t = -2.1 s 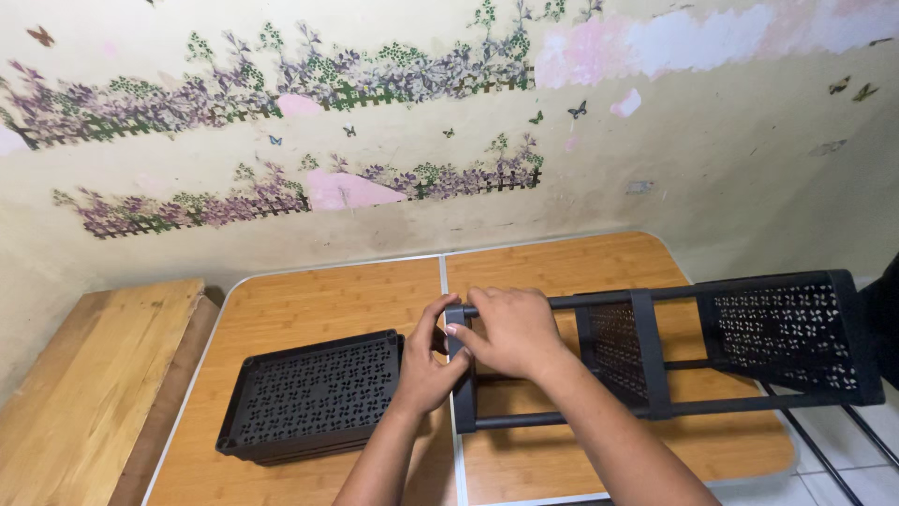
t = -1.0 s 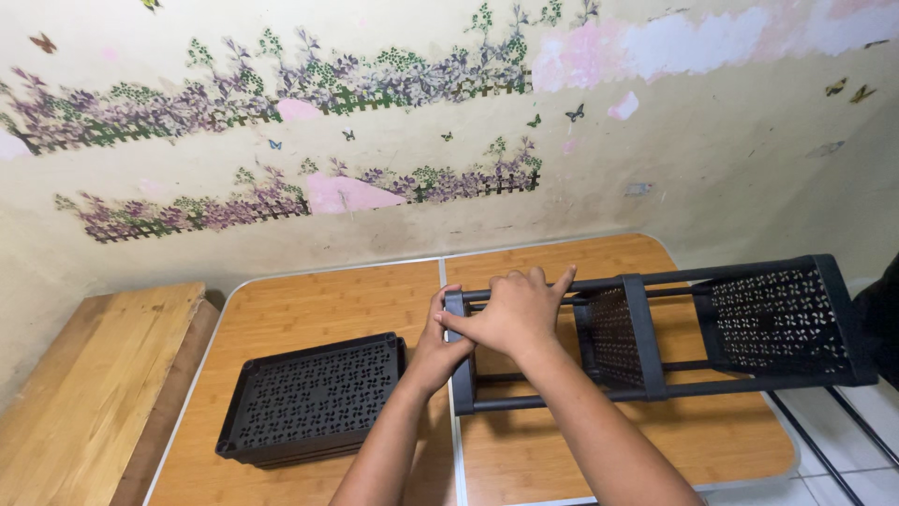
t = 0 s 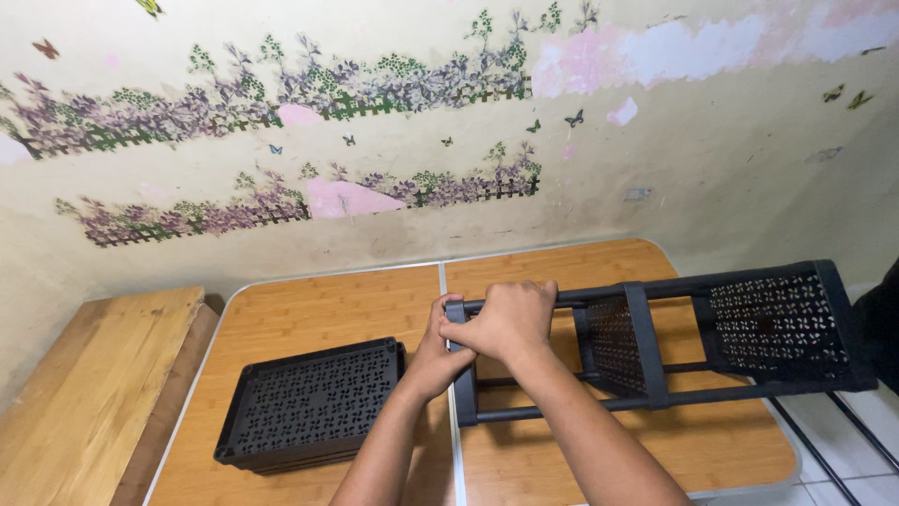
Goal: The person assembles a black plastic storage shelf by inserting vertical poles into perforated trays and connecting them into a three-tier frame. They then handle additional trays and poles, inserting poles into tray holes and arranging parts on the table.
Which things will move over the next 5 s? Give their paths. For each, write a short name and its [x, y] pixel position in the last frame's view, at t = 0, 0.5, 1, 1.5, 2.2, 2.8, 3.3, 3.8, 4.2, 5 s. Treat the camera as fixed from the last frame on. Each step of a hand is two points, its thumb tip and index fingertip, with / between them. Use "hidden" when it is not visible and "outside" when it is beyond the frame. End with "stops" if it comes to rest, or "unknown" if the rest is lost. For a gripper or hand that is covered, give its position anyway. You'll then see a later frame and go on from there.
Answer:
black three-tier plastic shelf: [636, 347] [638, 354] [638, 375] [633, 366] [624, 370] [620, 378] stops
left hand: [476, 349]/[461, 296] [477, 359]/[460, 302] [486, 404]/[467, 334] [498, 422]/[475, 345] [456, 430]/[474, 351] [465, 365]/[451, 339] [480, 366]/[461, 358] [482, 377]/[461, 362] [473, 376]/[469, 362] [473, 381]/[467, 368]
right hand: [451, 328]/[495, 323] [448, 336]/[500, 329] [452, 385]/[508, 372] [462, 402]/[514, 389] [453, 425]/[514, 419] [456, 439]/[501, 439] [464, 445]/[499, 439] [469, 451]/[495, 429] [498, 360]/[523, 329] [556, 292]/[535, 278]

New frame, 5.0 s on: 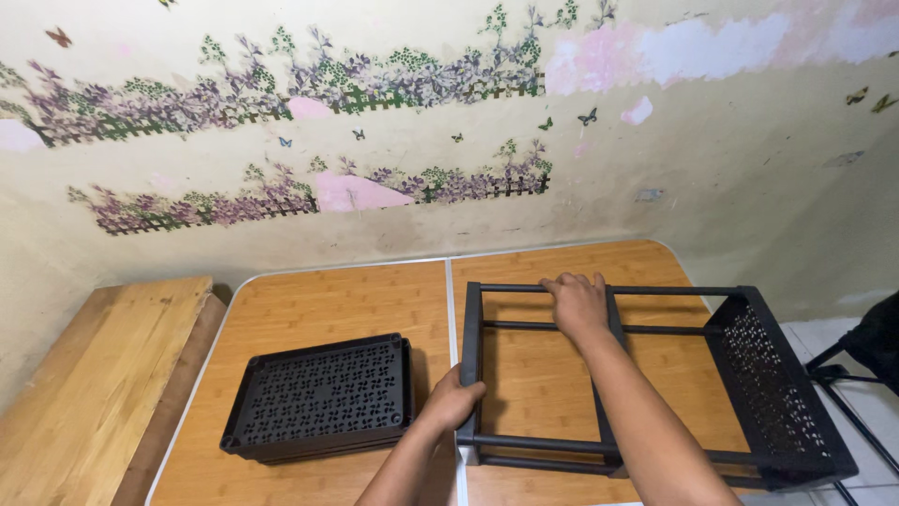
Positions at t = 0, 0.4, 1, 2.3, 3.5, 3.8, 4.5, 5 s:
black three-tier plastic shelf: [629, 382] [629, 366] [625, 356] [635, 357] [620, 359] [621, 359] [616, 344] [618, 350]
left hand: [481, 386]/[474, 372] [481, 391]/[472, 367] [476, 393]/[461, 363] [484, 416]/[445, 367] [449, 378]/[447, 388] [451, 378]/[449, 385] [448, 365]/[423, 323] [470, 359]/[445, 314]
right hand: [566, 297]/[545, 282] [562, 286]/[543, 274] [570, 283]/[539, 261] [585, 367]/[553, 343] [449, 401]/[488, 391] [444, 402]/[488, 392] [452, 403]/[489, 366] [473, 401]/[496, 385]

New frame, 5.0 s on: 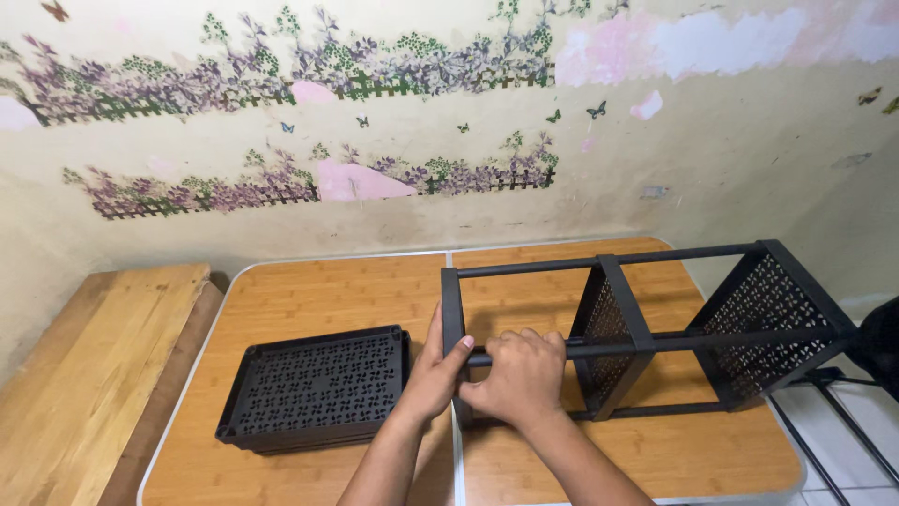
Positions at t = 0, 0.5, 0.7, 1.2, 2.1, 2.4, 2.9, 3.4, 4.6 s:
black three-tier plastic shelf: [615, 337] [616, 336] [620, 333] [638, 355] [634, 379] [639, 381] [639, 378] [643, 378] [646, 355]
left hand: [468, 342]/[445, 298] [471, 336]/[461, 308] [471, 342]/[459, 307] [474, 406]/[452, 359] [458, 404]/[464, 387] [458, 389]/[460, 392] [443, 326]/[462, 308] [447, 318]/[480, 332] [472, 313]/[472, 286]
right hand: [471, 382]/[494, 367] [469, 383]/[492, 342] [484, 342]/[503, 314] [515, 313]/[511, 301] [481, 363]/[519, 339] [457, 378]/[520, 339] [449, 384]/[515, 342] [455, 364]/[517, 345] [509, 319]/[518, 266]

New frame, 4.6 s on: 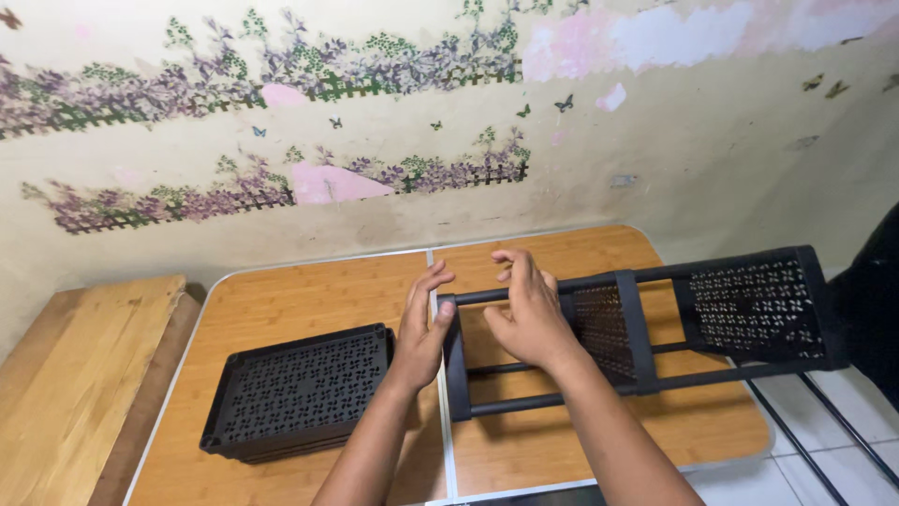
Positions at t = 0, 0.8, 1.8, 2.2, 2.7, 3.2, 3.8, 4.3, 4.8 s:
black three-tier plastic shelf: [621, 335] [619, 308] [611, 297] [599, 292] [600, 289] [591, 269] [570, 223] [587, 237] [594, 241]
left hand: [452, 301]/[452, 275] [494, 292]/[490, 251] [622, 320]/[641, 287] [570, 363]/[575, 355] [527, 405]/[528, 399] [526, 391]/[499, 359] [513, 300]/[501, 275] [515, 277]/[512, 269] [517, 276]/[512, 262]
right hand: [489, 306]/[496, 253] [741, 317]/[745, 294] [698, 292]/[712, 277] [678, 303]/[706, 269] [593, 293]/[596, 278] [614, 239]/[623, 230] [672, 213]/[676, 203] [676, 252]/[673, 242] [675, 267]/[677, 253]

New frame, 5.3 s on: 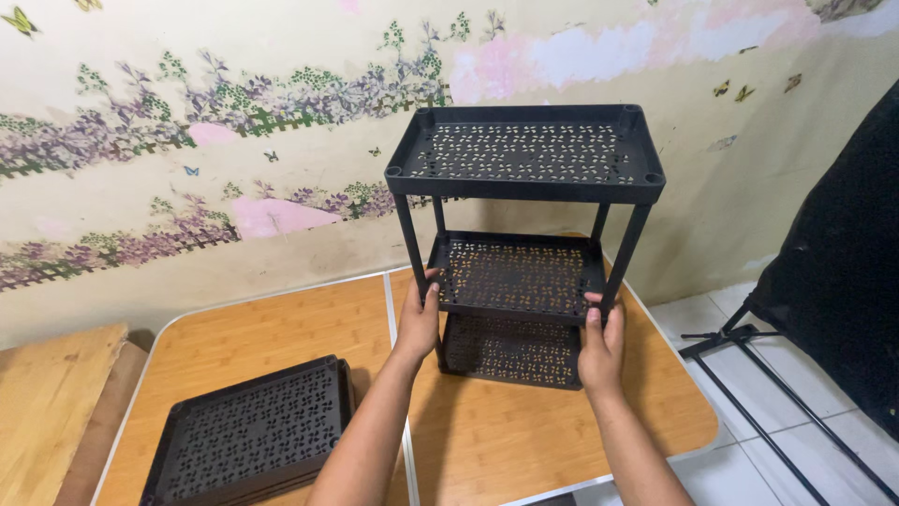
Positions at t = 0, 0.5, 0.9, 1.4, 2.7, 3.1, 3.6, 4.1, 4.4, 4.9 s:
black three-tier plastic shelf: [517, 260] [520, 267] [519, 270] [515, 271] [381, 223] [336, 225] [306, 230] stops
left hand: [436, 286]/[437, 271] [432, 279]/[438, 269] [426, 277]/[434, 270] [426, 279]/[434, 276] [309, 268]/[311, 261] [261, 270]/[267, 271] [230, 271]/[238, 272] [226, 269]/[232, 268] stops
right hand: [594, 308]/[588, 296] [582, 343]/[585, 320] [572, 360]/[576, 336] [578, 360]/[588, 330] [458, 252]/[457, 236] [409, 251]/[407, 236] [379, 248]/[378, 230] [372, 248]/[370, 231] stops

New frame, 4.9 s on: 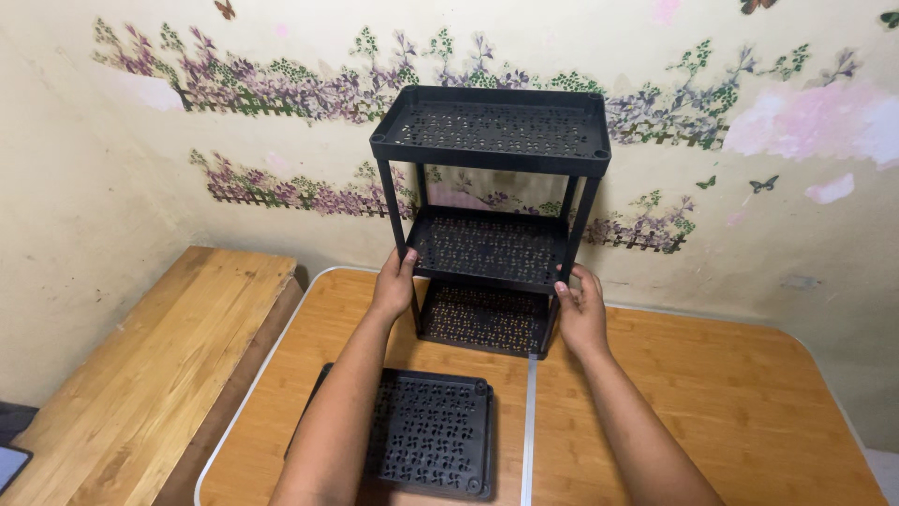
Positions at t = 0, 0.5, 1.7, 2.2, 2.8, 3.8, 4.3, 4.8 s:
black three-tier plastic shelf: [489, 236] [487, 234] [487, 264] stops
black perforated plastic tray: [398, 424] [398, 424] [392, 435] [389, 441] [390, 434] [669, 475] outside outside
left hand: [412, 251]/[414, 251] [412, 252]/[415, 256] [334, 395]/[298, 358] [315, 415]/[308, 383] [295, 420]/[319, 390] [545, 439]/[572, 409] [589, 490]/[600, 464] [575, 505]/[576, 470]
right hand: [557, 283]/[562, 265] [557, 283]/[561, 266] [493, 389]/[520, 353] [463, 432]/[485, 388] [472, 429]/[485, 386] outside/[806, 464] outside outside

